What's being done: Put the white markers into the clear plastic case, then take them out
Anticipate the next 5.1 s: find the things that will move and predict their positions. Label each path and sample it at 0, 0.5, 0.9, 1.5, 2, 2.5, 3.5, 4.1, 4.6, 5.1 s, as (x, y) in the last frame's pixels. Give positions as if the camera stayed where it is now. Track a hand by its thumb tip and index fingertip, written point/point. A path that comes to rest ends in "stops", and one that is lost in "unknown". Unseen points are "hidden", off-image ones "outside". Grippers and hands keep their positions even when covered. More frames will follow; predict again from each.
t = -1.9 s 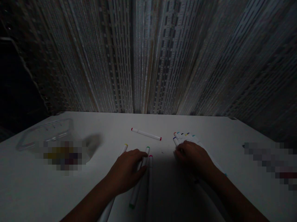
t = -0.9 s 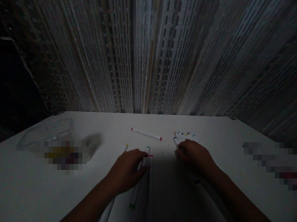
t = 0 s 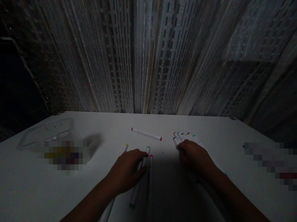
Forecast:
right hand: (183, 152)/(180, 153) (182, 153)/(179, 152) (182, 153)/(180, 153) (181, 152)/(179, 152) (183, 151)/(179, 151) (183, 151)/(180, 152) (183, 153)/(180, 153) (182, 153)/(180, 153) (178, 152)/(176, 150) (162, 186)/(152, 186)

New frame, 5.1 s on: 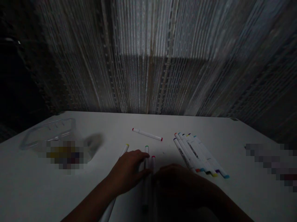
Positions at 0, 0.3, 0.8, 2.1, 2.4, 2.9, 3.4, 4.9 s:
white marker with pink ends: (155, 186) (171, 171) (182, 162) stops
right hand: (163, 188)/(152, 187) (171, 165)/(166, 168) (180, 155)/(180, 154) (177, 155)/(177, 155) (177, 155)/(179, 156) (177, 154)/(177, 153) (177, 154)/(178, 155) (178, 154)/(181, 157)

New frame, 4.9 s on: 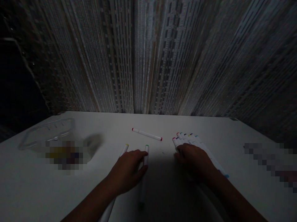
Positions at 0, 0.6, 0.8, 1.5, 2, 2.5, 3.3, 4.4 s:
white marker with green ends: (144, 175) (144, 175) (143, 174) (148, 176) (149, 178) (149, 179) (148, 185) (151, 182)
left hand: (144, 166)/(148, 156) (144, 165)/(148, 155) (142, 165)/(148, 155) (144, 164)/(148, 156) (143, 164)/(146, 160) (144, 165)/(150, 159) (148, 169)/(154, 163) (147, 169)/(154, 162)
right hand: (178, 154)/(181, 157) (178, 154)/(179, 156) (178, 153)/(180, 156) (177, 154)/(179, 155) (177, 153)/(177, 154) (176, 153)/(175, 152) stops

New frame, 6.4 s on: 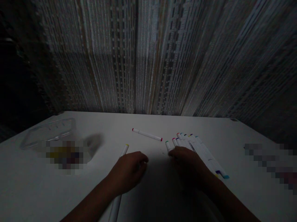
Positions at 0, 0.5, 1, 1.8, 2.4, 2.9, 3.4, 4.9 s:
white marker with green ends: (176, 166) (178, 165) (178, 165) (178, 165) (179, 166) (182, 168) (189, 171) (182, 165)
white marker with teal ends: (118, 195) (118, 195) (126, 192) (137, 192) (142, 194) (147, 195) (158, 195) (174, 169)
left hand: (144, 164)/(148, 162) (140, 157)/(142, 154) (142, 164)/(146, 158) (143, 166)/(147, 159) (159, 207)/(161, 197) (159, 156)/(159, 157) (162, 182)/(165, 182) (162, 178)/(178, 167)
right hand: (176, 159)/(170, 159) (179, 157)/(172, 157) (177, 158)/(172, 157) (177, 159)/(172, 157) (176, 157)/(174, 158) (179, 159)/(176, 158) (184, 163)/(181, 161) (177, 156)/(177, 158)

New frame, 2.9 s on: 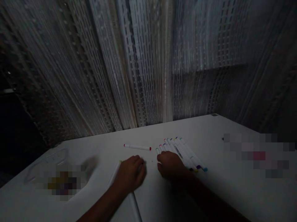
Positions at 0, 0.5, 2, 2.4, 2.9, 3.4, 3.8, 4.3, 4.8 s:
white marker with teal ends: (133, 200) (143, 198) (156, 172) stops
left hand: (143, 164)/(144, 165) (146, 186)/(149, 185) (146, 183)/(157, 169) (147, 183)/(158, 168) (147, 185)/(157, 172) (145, 185)/(154, 175) (145, 183)/(153, 176) stops

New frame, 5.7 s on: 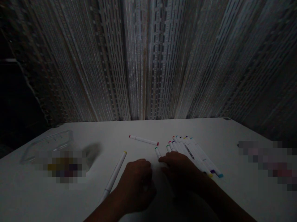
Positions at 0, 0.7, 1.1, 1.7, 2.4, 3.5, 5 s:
left hand: (146, 185)/(146, 185) (153, 182)/(156, 183) (147, 186)/(144, 187) (147, 186)/(144, 190) (149, 185)/(150, 185) (158, 191)/(165, 180) (151, 186)/(156, 188)
right hand: (164, 167)/(159, 161) (168, 162)/(168, 162) (168, 162)/(169, 163) (170, 160)/(173, 164) stops

